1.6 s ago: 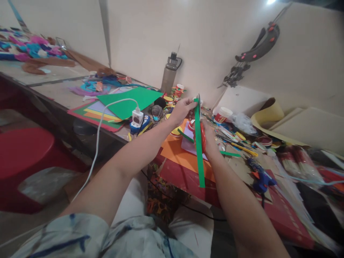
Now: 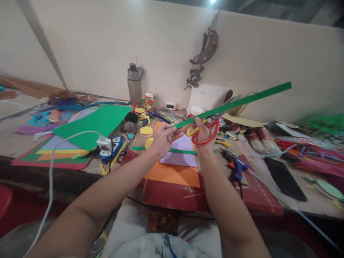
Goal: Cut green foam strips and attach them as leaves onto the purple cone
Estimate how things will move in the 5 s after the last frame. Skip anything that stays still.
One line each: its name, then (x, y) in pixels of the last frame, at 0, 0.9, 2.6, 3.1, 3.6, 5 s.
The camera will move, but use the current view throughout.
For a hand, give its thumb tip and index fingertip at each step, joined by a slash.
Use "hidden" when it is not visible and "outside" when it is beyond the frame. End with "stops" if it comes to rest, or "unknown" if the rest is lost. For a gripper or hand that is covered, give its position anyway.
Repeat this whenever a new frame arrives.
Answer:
red and yellow scissors: (209, 128) (196, 123) (186, 132) (180, 134) (174, 137) (184, 131)
green foam strip: (226, 108) (181, 103) (163, 101) (156, 102) (155, 108) (172, 124)
left hand: (177, 128)/(171, 129) (182, 124)/(175, 126) (174, 113)/(167, 120) (164, 107)/(158, 112) (160, 103)/(156, 109) (173, 111)/(167, 114)
right hand: (195, 117)/(203, 118) (183, 120)/(188, 118) (170, 131)/(177, 126) (165, 137)/(173, 130) (160, 138)/(168, 135) (172, 134)/(177, 127)

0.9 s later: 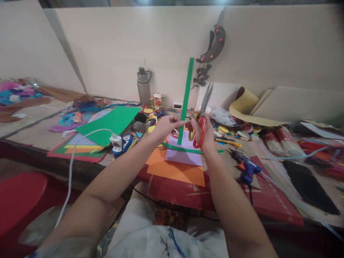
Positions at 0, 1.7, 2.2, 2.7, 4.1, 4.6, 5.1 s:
red and yellow scissors: (201, 122) (191, 131) (185, 133) (179, 135) (189, 130) (191, 128) (199, 129)
green foam strip: (186, 102) (168, 101) (161, 102) (161, 108) (177, 123) (176, 119) (181, 118)
left hand: (187, 122)/(180, 125) (179, 112)/(172, 119) (169, 106)/(164, 112) (166, 103)/(162, 108) (178, 111)/(172, 113) (178, 111)/(171, 117) (180, 116)/(178, 120)
right hand: (187, 119)/(194, 117) (175, 130)/(182, 125) (170, 135)/(178, 129) (165, 136)/(173, 133) (177, 133)/(183, 126) (179, 128)/(183, 125) unknown

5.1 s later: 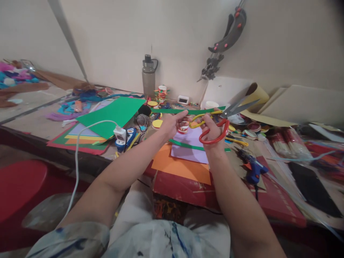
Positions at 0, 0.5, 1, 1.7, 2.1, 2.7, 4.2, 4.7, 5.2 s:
red and yellow scissors: (208, 125) (217, 126) (226, 124) (221, 121) hidden hidden hidden (239, 115) (232, 120)
green foam strip: (189, 112) (194, 116) (204, 119) (204, 124) (185, 112) (180, 108) (190, 101) (202, 114) (194, 110)
left hand: (188, 110)/(186, 114) (192, 112)/(188, 119) (170, 90)/(175, 101) (197, 125)/(195, 125) (191, 108)/(182, 114) (184, 101)/(177, 108) (161, 91)/(159, 94) (188, 115)/(190, 115) (202, 120)/(199, 121)

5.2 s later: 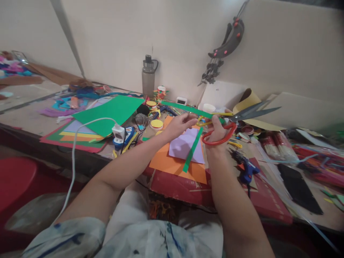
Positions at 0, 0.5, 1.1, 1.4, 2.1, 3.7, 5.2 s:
red and yellow scissors: (228, 123) (200, 123) (188, 130) (187, 130) (186, 130) (186, 131) hidden
green foam strip: (192, 111) (169, 97) (159, 94) (154, 91) (160, 92) (159, 91) (165, 93)
left hand: (200, 121)/(197, 122) (177, 96)/(172, 102) (167, 91)/(162, 95) (166, 92)/(163, 95) (169, 99)/(167, 96) (169, 98)/(166, 96) (174, 100)/(167, 103)
right hand: (212, 115)/(222, 110) (193, 117)/(193, 121) (182, 128)/(185, 136) (183, 128)/(185, 137) (182, 129)/(184, 139) (180, 129)/(185, 137) unknown

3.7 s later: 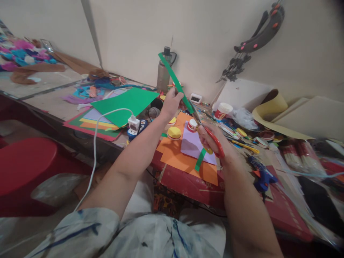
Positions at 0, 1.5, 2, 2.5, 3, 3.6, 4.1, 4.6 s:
green foam strip: (177, 84) (184, 87) (184, 89) (187, 96) (191, 95) (191, 95) (190, 94) (190, 98)
left hand: (187, 92)/(184, 90) (192, 94)/(184, 98) (192, 94)/(184, 97) (189, 93)/(182, 96) (198, 98)/(188, 102) (198, 98)/(189, 102) (198, 98)/(188, 102) (194, 95)/(185, 99)

